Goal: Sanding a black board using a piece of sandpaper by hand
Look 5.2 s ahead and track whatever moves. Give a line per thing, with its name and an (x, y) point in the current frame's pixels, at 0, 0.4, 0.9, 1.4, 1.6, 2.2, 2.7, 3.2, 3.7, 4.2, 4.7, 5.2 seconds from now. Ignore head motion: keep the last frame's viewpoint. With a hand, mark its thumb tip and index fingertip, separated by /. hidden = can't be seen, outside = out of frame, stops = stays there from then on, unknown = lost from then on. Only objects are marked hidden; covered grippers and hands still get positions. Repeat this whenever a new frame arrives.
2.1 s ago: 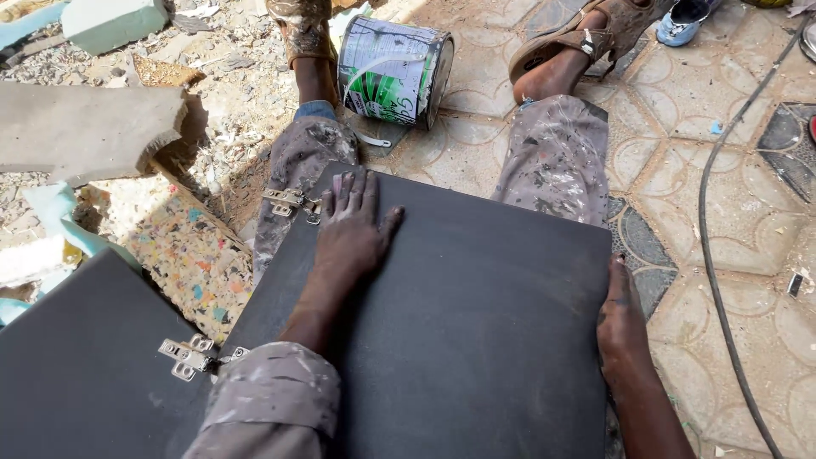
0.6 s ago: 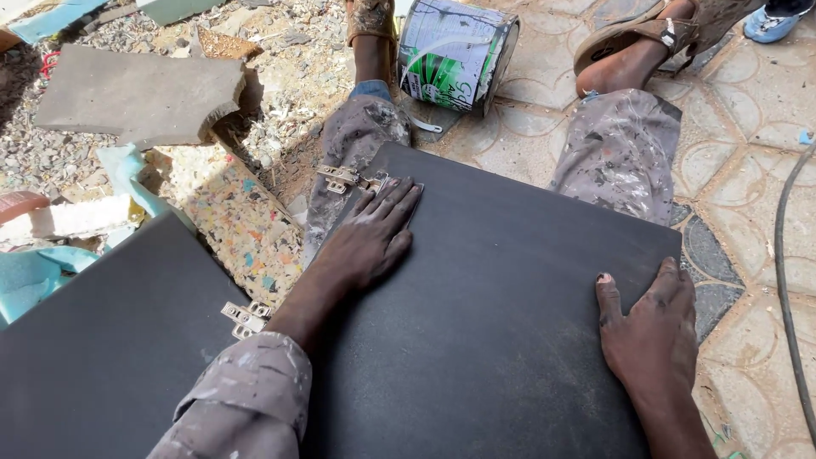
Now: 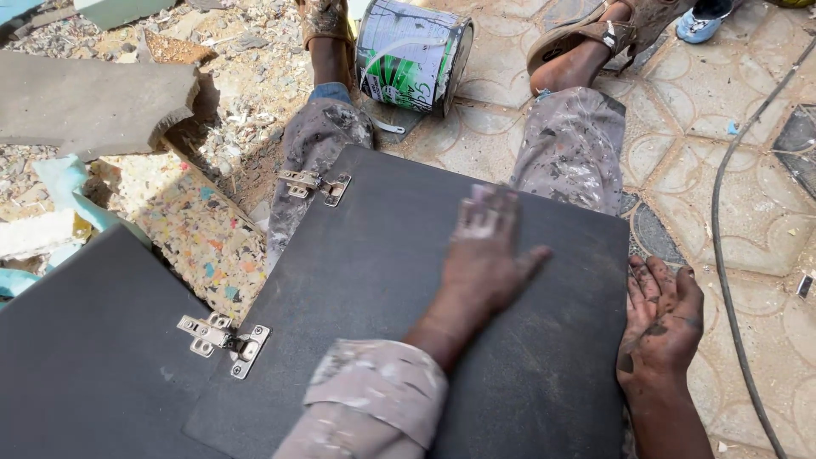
small folded sandpaper: (491, 201) (318, 207) (411, 260) (648, 287) (614, 239) (408, 296) (549, 306) (563, 297) (580, 415) (454, 411) (374, 363) outside
black board with two hinges: (433, 312) (436, 328) (445, 358) (448, 352) (455, 357) (441, 351) (440, 335) (434, 340) (444, 337) (448, 332) (438, 330) (441, 345)
left hand: (547, 248)/(512, 186) (379, 235)/(347, 190) (457, 302)/(436, 245) (690, 357)/(668, 288) (665, 293)/(641, 233) (459, 346)/(424, 277) (565, 355)/(557, 294) (582, 349)/(580, 296) outside/(579, 401) outside/(474, 415) (441, 443)/(413, 364) outside
right hand: (690, 277)/(651, 259) (696, 286)/(642, 259) (767, 421)/(670, 356) (765, 438)/(668, 366) (782, 448)/(678, 368) (597, 384)/(623, 338) (619, 373)/(636, 335) (582, 348)/(599, 311) (599, 306)/(611, 272) (546, 324)/(580, 272) (600, 323)/(631, 272) (691, 354)/(640, 302)

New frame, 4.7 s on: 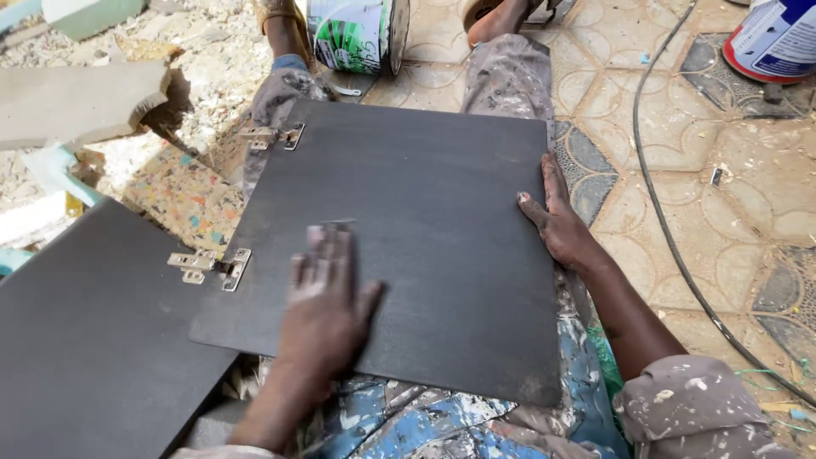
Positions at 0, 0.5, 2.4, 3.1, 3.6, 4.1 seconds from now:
small folded sandpaper: (331, 237) (557, 371) (263, 344) (264, 301) (264, 268) (492, 150)
black board with two hinges: (395, 236) (395, 238) (372, 222) (330, 186) (373, 207) (372, 231)
left hand: (394, 293)/(366, 240) (560, 423)/(576, 400) (264, 352)/(258, 341) unknown
right hand: (521, 199)/(545, 159) (586, 199)/(551, 177) (285, 315)/(264, 292) (269, 264)/(251, 241) (381, 200)/(392, 148) (558, 187)/(582, 182)

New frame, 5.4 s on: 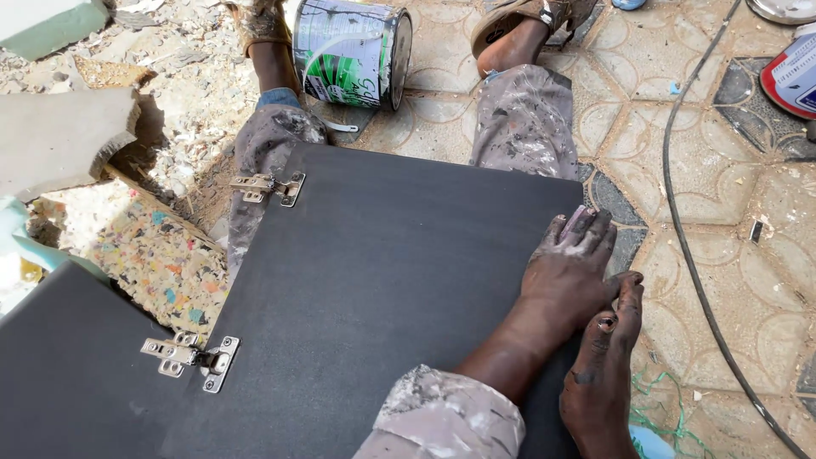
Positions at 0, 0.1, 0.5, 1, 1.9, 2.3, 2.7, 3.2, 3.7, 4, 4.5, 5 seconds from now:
small folded sandpaper: (587, 222) (516, 196) (301, 272) (269, 284) (335, 164) (310, 138) (319, 140) (358, 169) (319, 276) (263, 274) (347, 448) (170, 418)
black board with two hinges: (402, 312) (399, 316) (416, 318) (418, 312) (412, 303) (407, 290) (406, 294) (412, 292) (418, 295) (410, 304) (422, 310) (415, 331)
left hand: (631, 277)/(610, 226) (562, 242)/(532, 183) (351, 312)/(308, 255) (326, 314)/(278, 275) (395, 185)/(340, 156) (380, 133)/(311, 122) (380, 137)/(317, 125) (390, 200)/(376, 160) (382, 334)/(320, 270) (326, 293)/(256, 259) outside/(355, 443) (203, 445)/(184, 398)
right hand: (608, 319)/(630, 283) (587, 320)/(608, 282) (464, 294)/(493, 231) (367, 256)/(405, 207) (430, 187)/(455, 158) (431, 182)/(456, 155) (431, 185)/(455, 158) (430, 184)/(454, 158) (376, 222)/(399, 166) (343, 255)/(347, 212) (353, 299)/(370, 243) (329, 400)/(343, 328)

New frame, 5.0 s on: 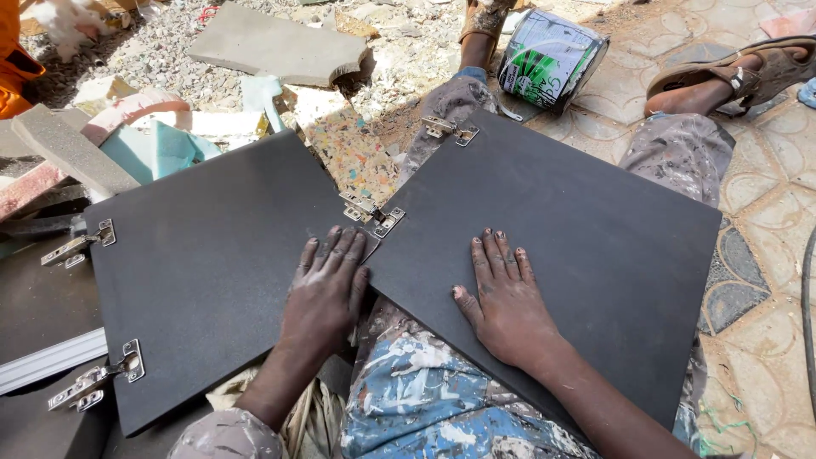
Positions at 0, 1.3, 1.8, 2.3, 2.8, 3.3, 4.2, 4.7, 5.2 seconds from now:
small folded sandpaper: (353, 245) (342, 227) (347, 259) (478, 331) (399, 251) (436, 210) (445, 217) (440, 238) (653, 330)
black board with two hinges: (542, 261) (538, 254) (538, 241) (546, 257) (556, 250) (547, 258) (553, 254) (562, 260) (534, 254)
left hand: (368, 272)/(364, 238) (366, 228)/(355, 233) (359, 272)/(347, 265) (488, 348)/(469, 348) (417, 284)/(408, 244) (461, 258)/(446, 210) (445, 246)/(446, 204) (459, 287)/(445, 230) (689, 437)/(686, 353)
right hand: (455, 287)/(477, 245) (362, 314)/(390, 233) (382, 285)/(400, 229) (537, 245)/(576, 218) (444, 284)/(442, 240) (467, 249)/(466, 217) (470, 252)/(477, 222) (481, 257)/(485, 226) (688, 309)/(694, 275)

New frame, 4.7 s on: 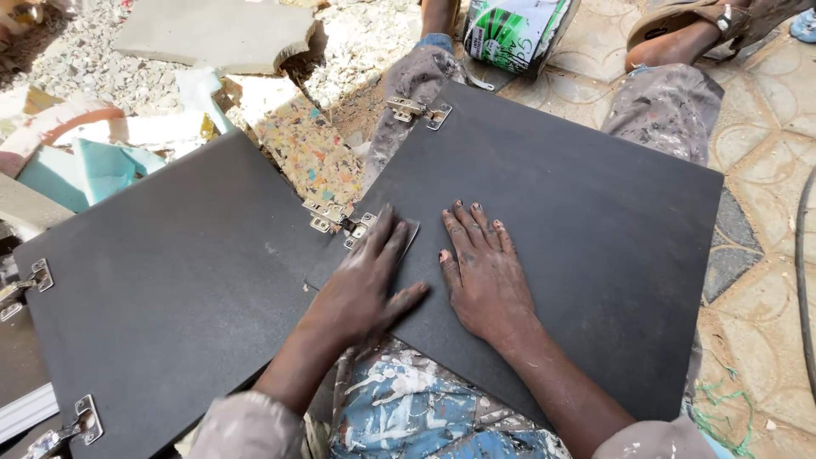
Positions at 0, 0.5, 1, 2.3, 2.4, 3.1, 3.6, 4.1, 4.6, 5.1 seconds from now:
small folded sandpaper: (399, 236) (635, 307) (676, 305) (608, 155) (496, 106) (524, 96) (588, 222) (668, 379) (574, 270) (506, 183)
black board with two hinges: (533, 242) (504, 235) (506, 254) (492, 249) (496, 247) (500, 231) (500, 239) (498, 244) (480, 251) (493, 249)
left hand: (426, 289)/(404, 225) (681, 418)/(670, 327) (707, 369)/(716, 326) (643, 203)/(632, 151) (534, 133)/(513, 100) (571, 122)/(532, 91) (703, 313)/(704, 276) (653, 425)/(695, 424) (623, 361)/(593, 277) (545, 240)/(524, 181)
right hand: (446, 251)/(447, 215) (668, 278)/(671, 238) (795, 319)/(712, 272) (715, 211)/(692, 220) (689, 226)/(709, 213) (754, 219)/(699, 209) (770, 218)/(695, 203) (691, 202)/(709, 199) (589, 165)/(625, 139) (589, 155)/(627, 141)

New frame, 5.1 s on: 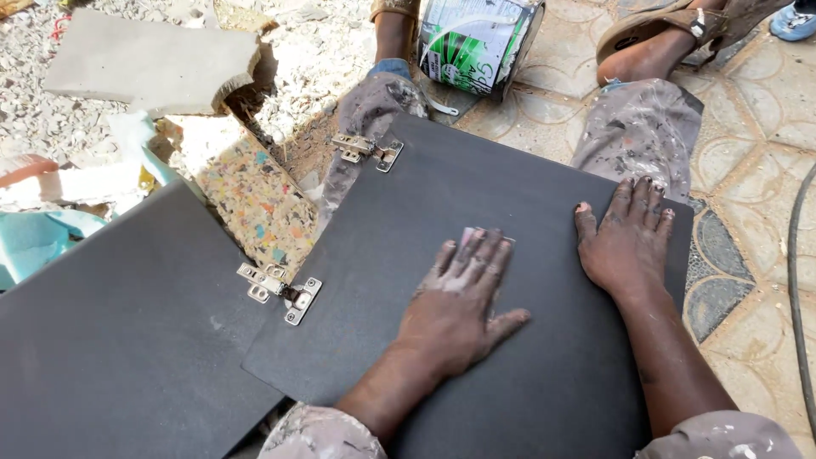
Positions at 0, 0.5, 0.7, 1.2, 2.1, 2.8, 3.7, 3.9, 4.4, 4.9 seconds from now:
small folded sandpaper: (486, 246) (378, 181) (362, 179) (348, 205) (361, 151) (326, 217) (319, 244) (342, 207) (338, 224) (353, 192)
black board with two hinges: (478, 300) (479, 283) (482, 280) (468, 282) (483, 262) (482, 272) stops
left hand: (529, 318)/(506, 243) (418, 210)/(392, 169) (417, 221)/(401, 181) (368, 231)/(347, 213) (379, 155)/(370, 160) (309, 239)/(327, 229) (295, 259)/(315, 263) (329, 220)/(344, 215) (317, 242)/(338, 240) (354, 210)/(362, 196)
right hand: (583, 202)/(626, 183) (524, 213)/(567, 187) (520, 210)/(566, 187) (515, 208)/(558, 184) (373, 215)/(401, 173) stops

